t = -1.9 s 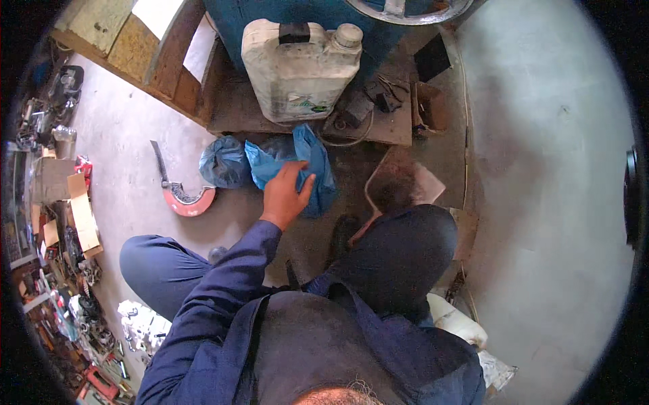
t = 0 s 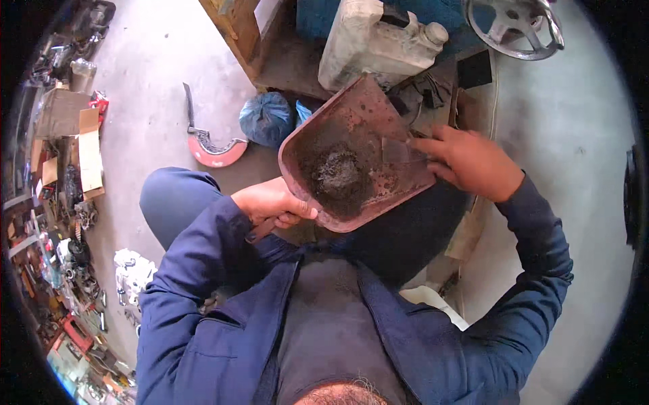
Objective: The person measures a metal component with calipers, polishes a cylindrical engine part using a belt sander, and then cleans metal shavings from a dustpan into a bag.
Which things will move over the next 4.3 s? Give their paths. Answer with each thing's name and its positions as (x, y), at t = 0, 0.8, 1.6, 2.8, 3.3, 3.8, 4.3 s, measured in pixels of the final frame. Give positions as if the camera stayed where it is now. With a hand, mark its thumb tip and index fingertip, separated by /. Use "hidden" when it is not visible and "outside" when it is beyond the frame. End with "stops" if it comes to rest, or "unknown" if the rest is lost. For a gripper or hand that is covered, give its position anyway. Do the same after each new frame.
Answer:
reddish-brown dustpan: (355, 157) (366, 172) (328, 197) (331, 216) stops
open blue plastic bag: (303, 113) (303, 113) (303, 113) (336, 147) (335, 138) (339, 152) (343, 153)
putty knife with wooden handle: (408, 150) (373, 181) (407, 155) (432, 149) (434, 143) (379, 145) hidden
left hand: (314, 215)/(313, 208) (328, 232)/(329, 227) (286, 216)/(284, 214) (282, 107)/(280, 90) (348, 168)/(349, 147) (349, 207)/(369, 196) (342, 216)/(367, 205)
right hand: (439, 169)/(420, 140) (380, 192)/(381, 176) (408, 163)/(410, 144) (426, 156)/(433, 141) (429, 151)/(437, 137) (385, 152)/(388, 139) (371, 147)/(370, 142)

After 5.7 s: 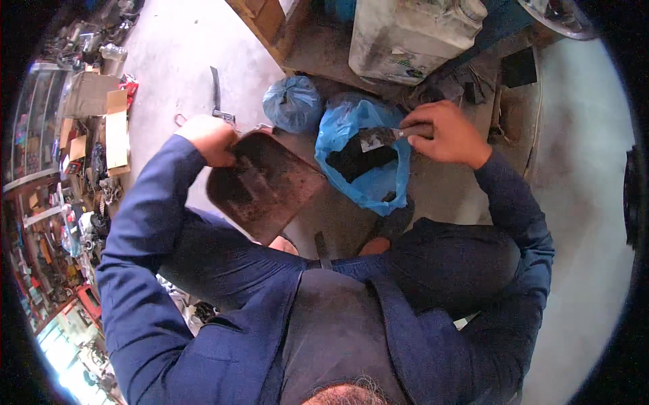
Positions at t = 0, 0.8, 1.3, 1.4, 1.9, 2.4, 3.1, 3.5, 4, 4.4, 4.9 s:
reddish-brown dustpan: (264, 185) (234, 162) (248, 166) (241, 145) (262, 136) (253, 133) (265, 109) (273, 84) (293, 80) (284, 71) (287, 83)
putty knife with wooden handle: (396, 134) (398, 113) (355, 114) (344, 134) (395, 74) (342, 95) (338, 122) (373, 96) (367, 92) (424, 100) (369, 107)
left hand: (226, 159)/(221, 148) (255, 131)/(258, 105) (285, 115)/(280, 97) (280, 108)/(276, 91) (276, 107)/(278, 76) (276, 99)/(279, 69) (280, 97)/(285, 77) (277, 86)/(279, 65) (289, 85)/(287, 47) (275, 72)/(275, 41) (289, 81)/(292, 53)
right hand: (414, 141)/(408, 125) (424, 130)/(417, 105) (380, 129)/(362, 109) (384, 151)/(358, 136) (421, 95)/(416, 68) (386, 118)/(359, 91) (382, 142)/(354, 120) (414, 112)/(398, 84) (396, 103)/(388, 87) (444, 108)/(435, 92) (384, 114)/(376, 98)

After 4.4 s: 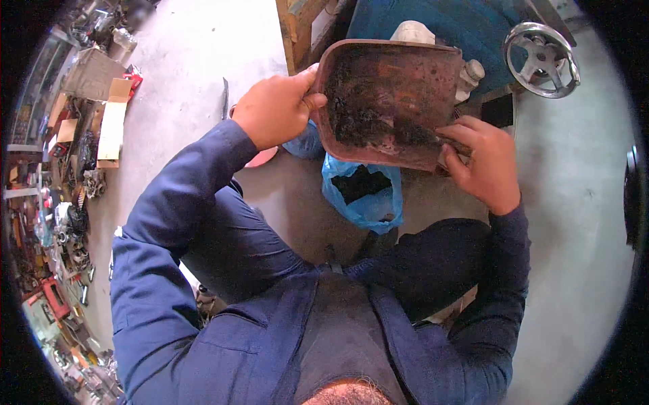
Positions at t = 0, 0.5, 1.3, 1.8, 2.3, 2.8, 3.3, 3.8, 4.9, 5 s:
reddish-brown dustpan: (385, 103) (388, 107) (375, 105) (377, 105) (395, 111) (395, 100) (399, 95) (410, 83) (398, 106) (398, 101)
putty knife with wooden handle: (434, 138) (387, 139) (407, 175) (407, 179) (398, 140) (404, 120) (402, 132) (387, 96) (431, 124) (441, 119)
left hand: (319, 97)/(321, 69) (329, 107)/(333, 83) (322, 104)/(320, 75) (322, 105)/(319, 76) (334, 109)/(343, 80) (326, 98)/(339, 73) (324, 97)/(330, 67) (342, 103)/(342, 79) (326, 108)/(329, 75) (326, 105)/(330, 71)
right hand: (448, 145)/(443, 133) (398, 146)/(393, 132) (417, 181)/(407, 171) (433, 183)/(421, 168) (425, 150)/(416, 133) (432, 144)/(413, 124) (435, 140)/(422, 118) (403, 146)/(395, 114) (452, 132)/(456, 110) (458, 130)/(465, 109)

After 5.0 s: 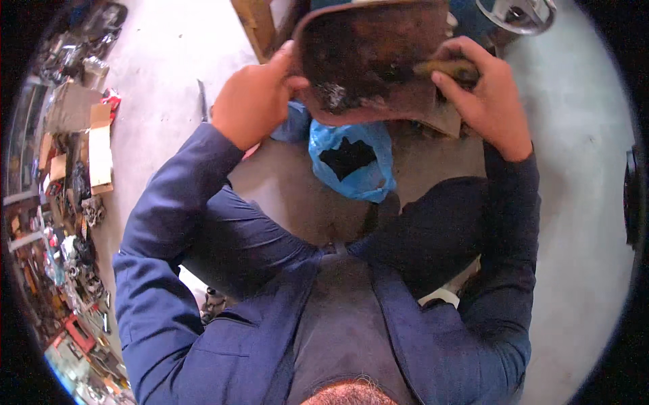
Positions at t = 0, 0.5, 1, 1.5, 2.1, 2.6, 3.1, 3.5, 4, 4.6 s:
reddish-brown dustpan: (369, 61) (365, 52) (364, 45) (378, 65) (394, 95) (408, 108) (405, 92) (405, 92) (408, 92) (390, 95)
putty knife with wooden handle: (418, 69) (414, 83) (413, 73) (395, 106) (401, 142) (392, 124) (397, 130) (399, 123) (396, 126) (395, 140)
left hand: (294, 79)/(292, 44) (293, 70)/(294, 36) (287, 63)/(291, 37) (311, 86)/(312, 52) (318, 111)/(328, 66) (319, 119)/(339, 77) (311, 108)/(331, 63) (310, 105)/(332, 61) (307, 106)/(335, 62) (281, 103)/(319, 56)
right hand: (438, 77)/(441, 53) (432, 92)/(431, 74) (433, 89)/(432, 69) (414, 119)/(407, 100) (427, 151)/(415, 135) (423, 140)/(407, 122) (425, 146)/(409, 127) (427, 145)/(410, 123) (424, 146)/(406, 125) (426, 158)/(406, 138)

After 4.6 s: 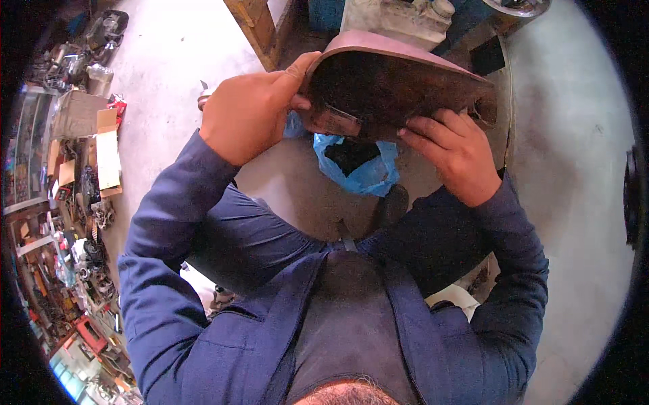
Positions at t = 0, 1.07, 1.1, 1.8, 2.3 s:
putty knife with wooden handle: (399, 133) (389, 133) (389, 136) (389, 143) (400, 135)
left hand: (281, 100)/(316, 51) (311, 110)/(330, 62) (313, 110)/(331, 63) (307, 106)/(326, 60) (294, 99)/(317, 51)
right hand: (431, 150)/(409, 131) (412, 142)/(406, 119) (412, 146)/(406, 123) (417, 153)/(414, 133) (422, 148)/(419, 128)

